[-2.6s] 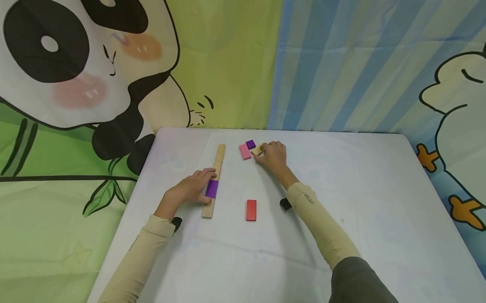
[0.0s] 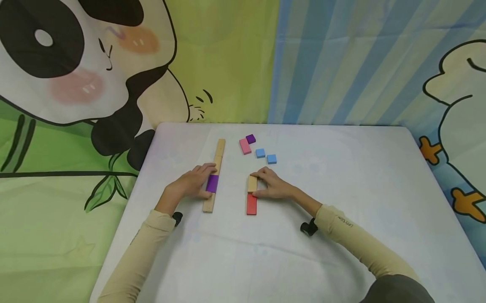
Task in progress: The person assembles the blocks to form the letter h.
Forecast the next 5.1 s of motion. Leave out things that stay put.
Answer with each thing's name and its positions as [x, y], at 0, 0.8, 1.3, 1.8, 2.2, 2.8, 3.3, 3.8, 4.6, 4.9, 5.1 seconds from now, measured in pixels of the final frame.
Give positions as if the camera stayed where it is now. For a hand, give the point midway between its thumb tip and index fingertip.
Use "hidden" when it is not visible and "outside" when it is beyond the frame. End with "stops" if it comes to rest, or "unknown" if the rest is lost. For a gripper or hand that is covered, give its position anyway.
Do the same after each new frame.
right hand: [250, 185] [249, 186] [250, 185] [249, 186] [254, 176] [259, 161] [251, 151] [239, 144] stops

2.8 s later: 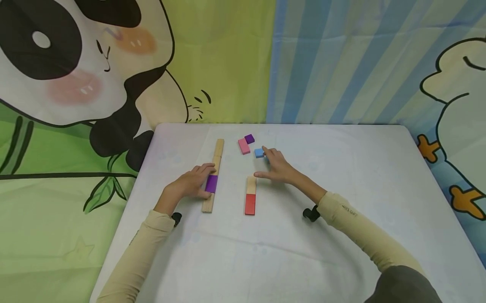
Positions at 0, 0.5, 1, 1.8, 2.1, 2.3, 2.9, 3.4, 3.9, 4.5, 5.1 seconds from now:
pink rectangular block: [244, 146] [244, 146] [244, 146] [243, 146] [242, 146] [242, 146] [243, 145] [235, 159] [229, 163] stops
right hand: [257, 161] [250, 151] [238, 144] [238, 145] [239, 145] [239, 146] [237, 146] [229, 161] [224, 164] [222, 164] [226, 153]

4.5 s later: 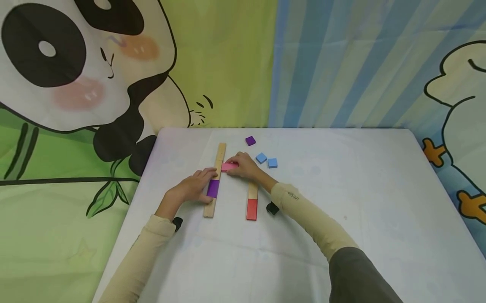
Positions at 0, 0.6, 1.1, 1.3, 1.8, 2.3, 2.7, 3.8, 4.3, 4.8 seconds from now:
small blue square block: [273, 163] [273, 163] [273, 163] [273, 163] [273, 163] [273, 164] [273, 163] [244, 165] stops
right hand: [224, 168] [228, 157] [271, 137] [275, 144] [270, 163] [269, 164] [269, 165] [241, 167] stops

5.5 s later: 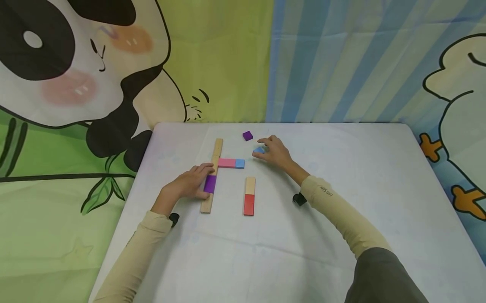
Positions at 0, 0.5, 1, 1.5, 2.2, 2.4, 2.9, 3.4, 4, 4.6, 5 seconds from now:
small blue square block: [259, 151] [259, 151] [260, 154] [256, 161] [249, 163] stops
small purple square block: [248, 136] [248, 136] [248, 136] [248, 136] [248, 136] [248, 136] [248, 136] [248, 136] [248, 136] [250, 137] [250, 166]
right hand: [253, 149] [253, 150] [256, 155] [249, 163] [243, 166] [243, 166] [242, 166] [246, 139] [243, 133] [245, 139] [246, 167]

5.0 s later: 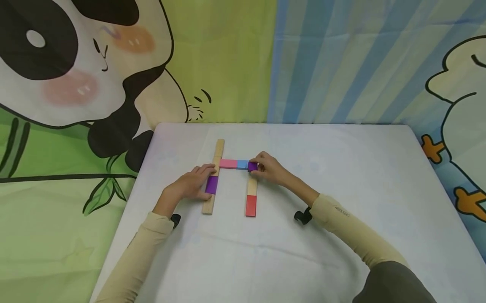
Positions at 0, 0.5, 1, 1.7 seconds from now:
right hand: [249, 168] [248, 173] [248, 174] [264, 168]

